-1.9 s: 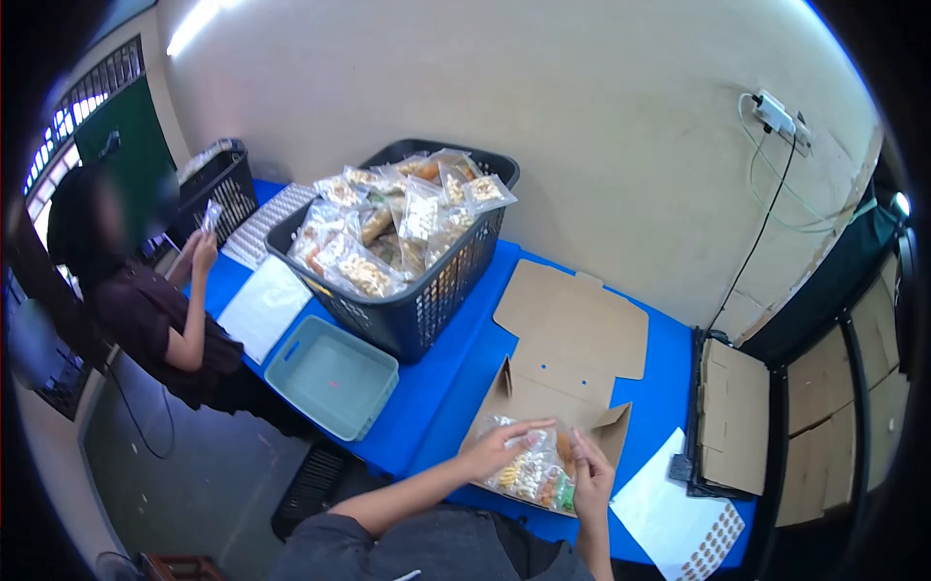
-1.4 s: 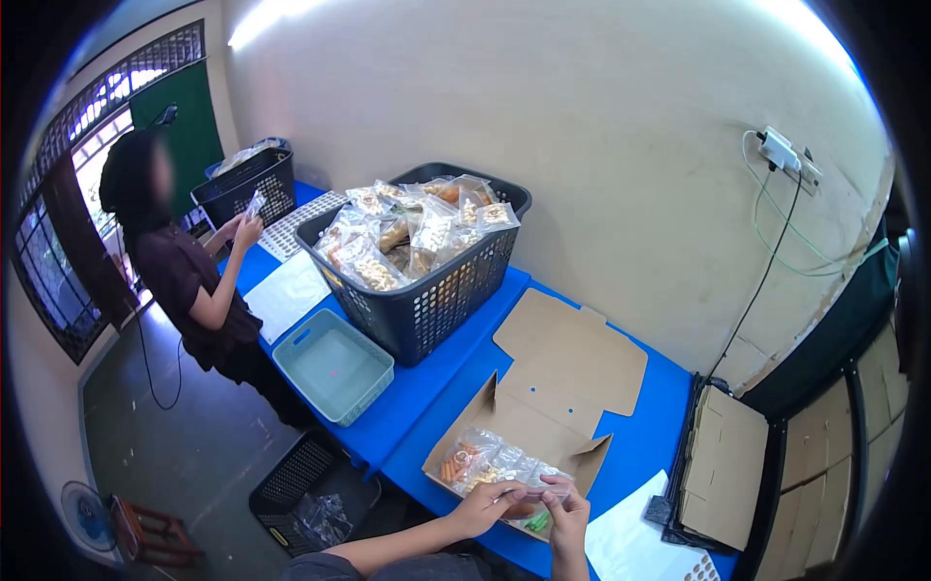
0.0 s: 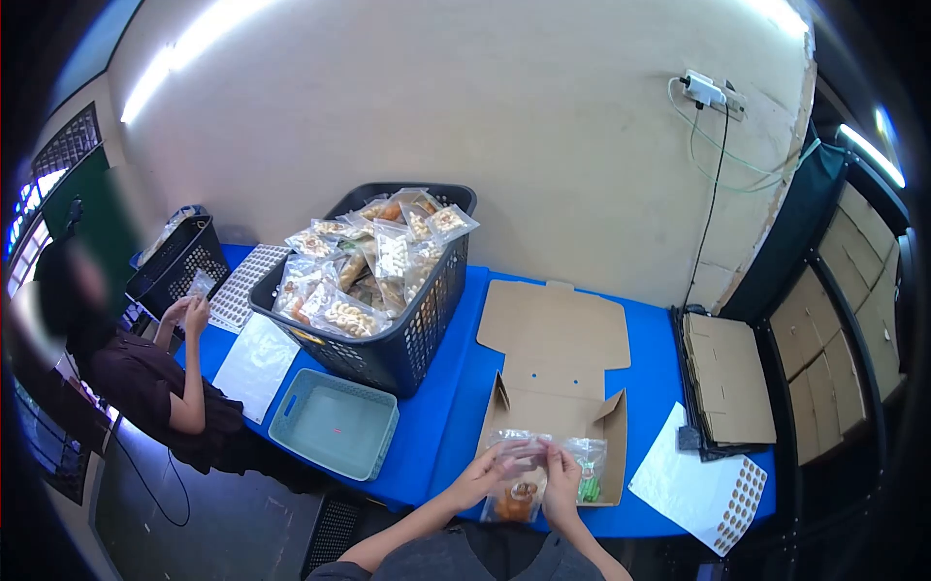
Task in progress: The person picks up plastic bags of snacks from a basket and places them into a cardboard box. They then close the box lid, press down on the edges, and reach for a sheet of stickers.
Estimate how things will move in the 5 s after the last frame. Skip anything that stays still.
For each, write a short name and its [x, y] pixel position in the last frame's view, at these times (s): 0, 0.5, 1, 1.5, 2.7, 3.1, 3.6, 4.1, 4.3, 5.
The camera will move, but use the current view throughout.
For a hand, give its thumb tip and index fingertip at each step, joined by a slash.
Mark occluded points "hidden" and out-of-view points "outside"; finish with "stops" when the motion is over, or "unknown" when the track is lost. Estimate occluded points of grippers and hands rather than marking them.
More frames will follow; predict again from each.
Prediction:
clear bag of round orange snacks: [516, 487] [581, 428] [575, 470] [535, 469] stops
clear bag of cashew-shaped snacks: hidden hidden hidden hidden hidden hidden hidden [366, 266] [355, 256] [561, 433]
left hand: [506, 458]/[523, 444] [480, 414]/[475, 391] [350, 263]/[349, 254] [363, 284]/[364, 286] [379, 315]/[369, 302] [365, 309]/[365, 293] [372, 310]/[368, 299] [367, 272]/[365, 270] [346, 248]/[346, 247] [557, 499]/[569, 485]
right hand: [553, 448]/[538, 443] [591, 426]/[587, 422] [595, 452]/[586, 455] [540, 461]/[544, 459] [546, 452]/[555, 448] [566, 441]/[569, 436] [599, 453]/[600, 447] [599, 458]/[598, 452] [608, 450]/[607, 444] [560, 435]/[556, 433]

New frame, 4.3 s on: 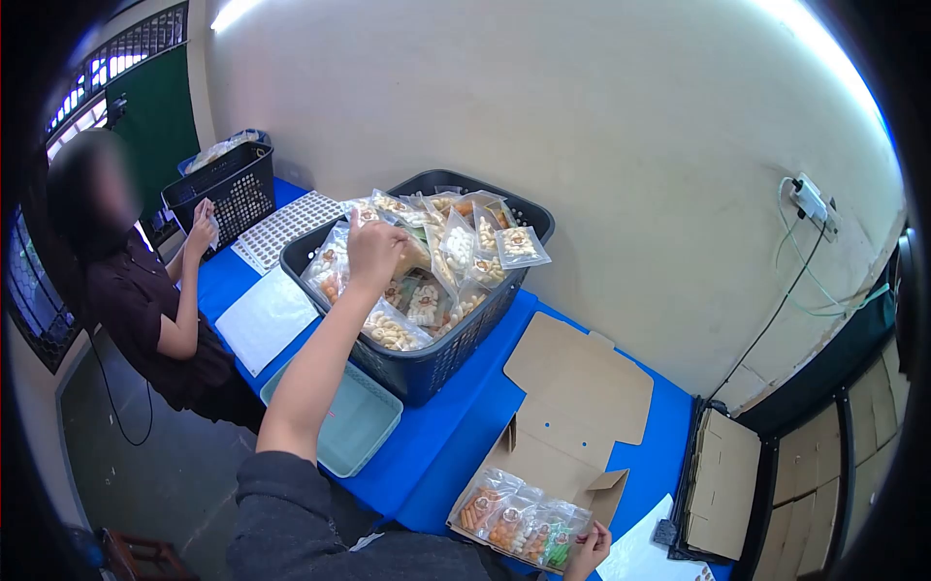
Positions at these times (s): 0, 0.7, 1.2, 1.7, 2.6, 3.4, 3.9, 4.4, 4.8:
clear bag of cashew-shaped snacks: [412, 254] [560, 509] [574, 560] outside [507, 526] [429, 475] [517, 516] [583, 557] [640, 532]
left hand: [405, 242]/[405, 241] [532, 572]/[550, 564] [578, 562]/[574, 545] outside [500, 526]/[503, 502] [425, 491]/[427, 468] [510, 495]/[515, 494] [587, 531]/[589, 536] [600, 527]/[598, 512]
right hand: [593, 530]/[594, 523] [557, 507]/[553, 502] [578, 567]/[577, 551] outside [509, 543]/[511, 523] [433, 483]/[434, 464] [525, 532]/[528, 508] [608, 534]/[597, 528] [661, 531]/[652, 518]

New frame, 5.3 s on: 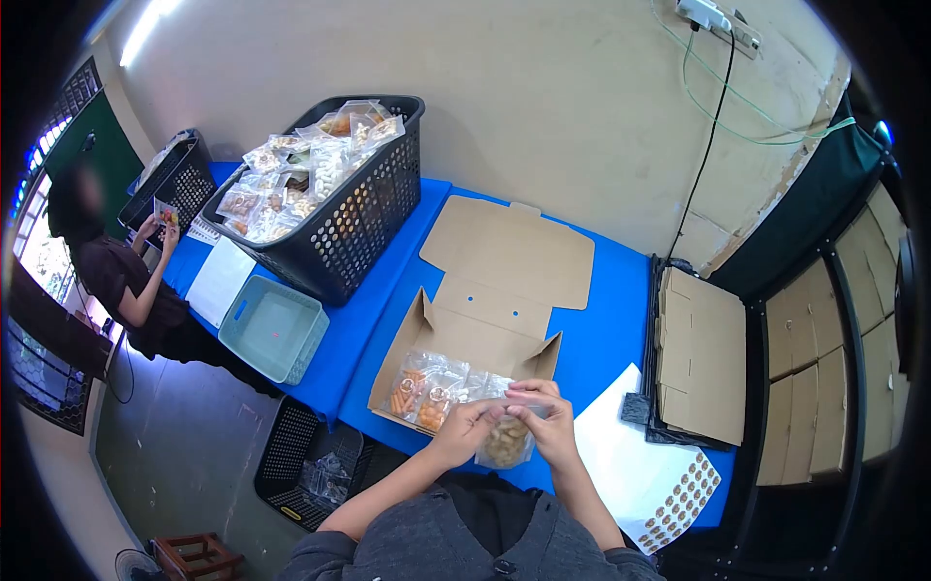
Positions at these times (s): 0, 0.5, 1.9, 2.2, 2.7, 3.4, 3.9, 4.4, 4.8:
clear bag of cashew-shaped snacks: [506, 436] [501, 401] [513, 407] [525, 414] [482, 404] [458, 391] [435, 400] [404, 381] [404, 381]
left hand: [503, 412]/[516, 400] [507, 424]/[500, 376] [494, 407]/[498, 400] [485, 413]/[490, 405] [446, 425]/[447, 417] [400, 410]/[419, 401] [313, 310]/[316, 305] [254, 208]/[250, 191] [271, 192]/[274, 180]
right hand: [508, 416]/[511, 387] [524, 404]/[503, 374] [513, 411]/[517, 392] [556, 407]/[540, 403] [495, 408]/[520, 395] [491, 405]/[505, 395] [476, 410]/[488, 398] [435, 402]/[448, 412] [487, 387]/[488, 409]

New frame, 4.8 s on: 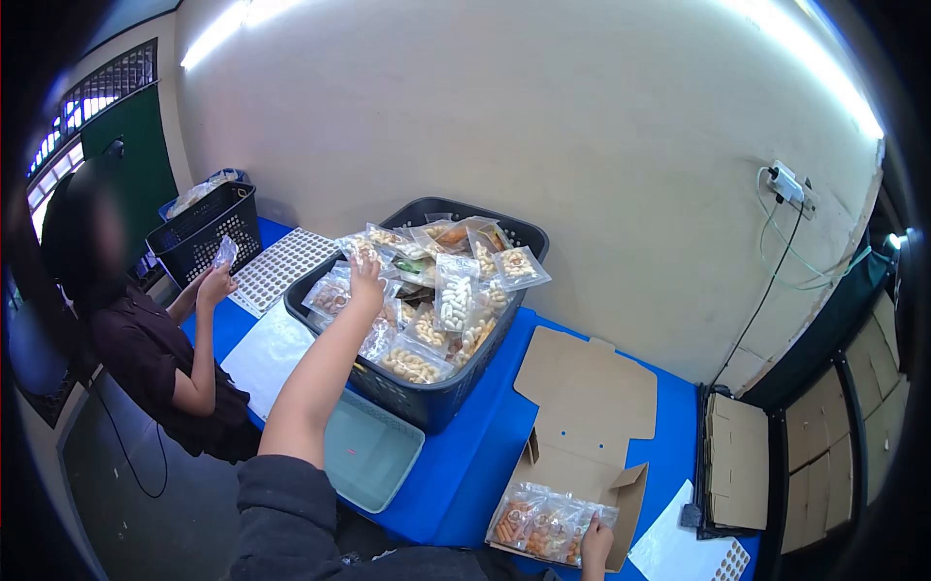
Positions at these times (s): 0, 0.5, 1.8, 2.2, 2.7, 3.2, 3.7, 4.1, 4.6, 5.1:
clear bag of green sticks: [412, 270] [421, 254] [410, 259] [410, 259] [410, 259] [410, 261] [417, 251] [447, 377] [448, 383] [449, 366]
clear bag of beige nuts: [391, 240] [395, 237] [389, 234] [389, 234] [389, 234] [389, 234] [405, 224] [364, 301] [354, 308] [354, 308]
left hand: [378, 298]/[380, 283] [412, 304]/[423, 291] [386, 269]/[386, 268] [403, 259]/[399, 258] [401, 267]/[393, 267] [396, 280]/[394, 270] [398, 241]/[403, 237] [378, 227]/[392, 234] [324, 200]/[335, 186] [462, 388]/[468, 359]
right hand: [597, 515]/[592, 532] [604, 518]/[609, 517] [577, 500]/[570, 513] [573, 501]/[568, 517] [573, 499]/[567, 515] [579, 491]/[573, 504] [597, 487]/[585, 485] [603, 471]/[594, 470] [563, 459]/[570, 445] [507, 367]/[507, 356]

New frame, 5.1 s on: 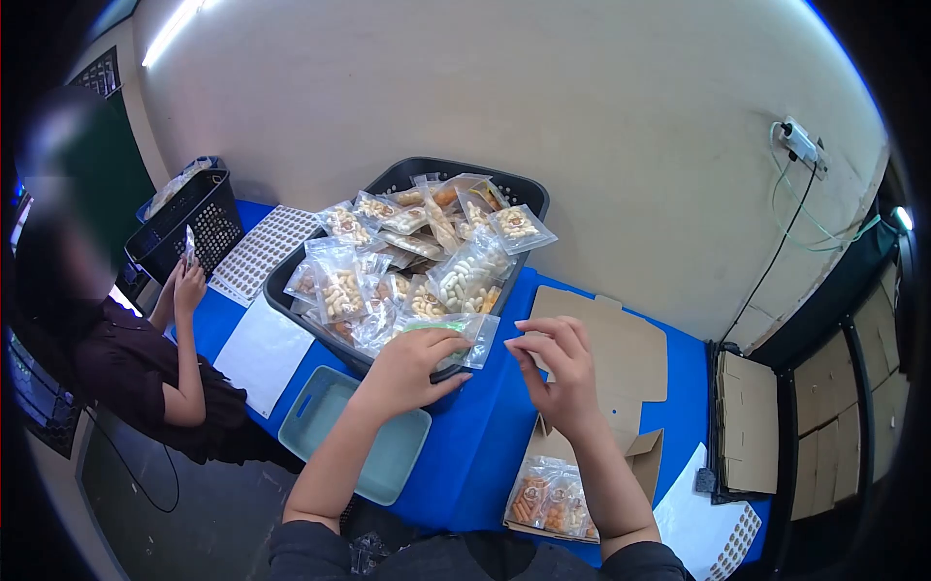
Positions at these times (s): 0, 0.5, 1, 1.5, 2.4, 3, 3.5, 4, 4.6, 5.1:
clear bag of green sticks: [451, 340] [505, 438] [585, 464] [622, 481] [599, 474] [625, 473] [625, 476] [621, 512] [590, 534] [609, 485]
left hand: [468, 379]/[474, 345] [505, 448]/[508, 443] [617, 499]/[610, 458] [656, 519]/[654, 484] [645, 495]/[637, 467] [664, 493]/[653, 460] [655, 496]/[648, 461] [644, 523]/[639, 491] [622, 496]/[626, 497] [648, 519]/[642, 480]
right hand: [520, 355]/[520, 343] [567, 475]/[600, 410] [656, 475]/[643, 473] [671, 501]/[654, 484] [659, 497]/[651, 473] [672, 490]/[661, 468] [665, 488]/[659, 472] [676, 484]/[671, 480] [662, 505]/[636, 501] [647, 496]/[650, 470]

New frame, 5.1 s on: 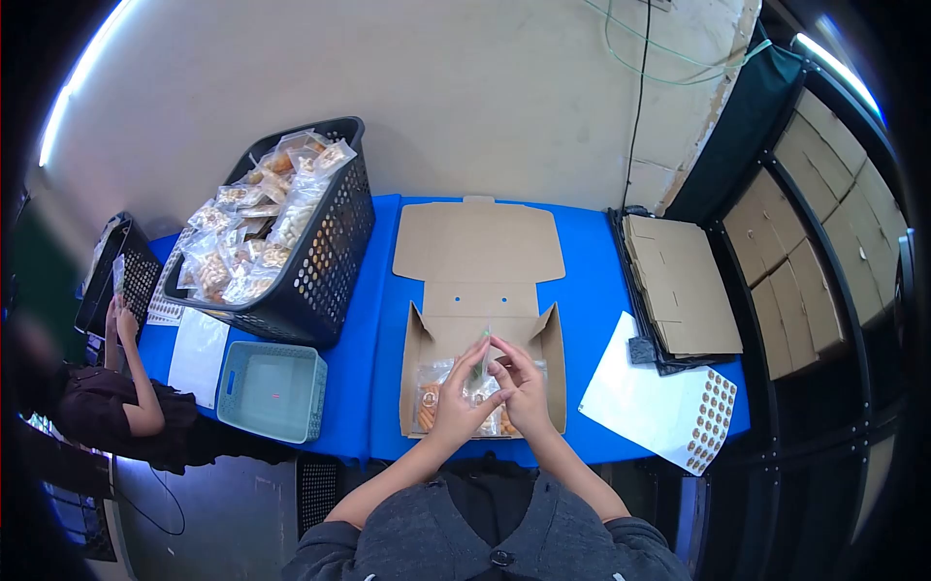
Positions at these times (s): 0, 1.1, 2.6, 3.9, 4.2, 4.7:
clear bag of green sticks: [480, 369] [436, 330] [455, 324] [450, 339] stops
clear bag of white snacks: [295, 215] [295, 215] [295, 215] [275, 167] [277, 179] [269, 183]
left hand: [507, 394]/[488, 351] [446, 330]/[447, 316] [310, 326]/[323, 318] [256, 180]/[251, 182] [246, 180]/[249, 186] [239, 180]/[241, 184]
right hand: [493, 366]/[493, 337] [445, 327]/[447, 296] [475, 334]/[483, 328] [544, 330]/[542, 327] [575, 341]/[571, 337] [596, 375]/[593, 368]

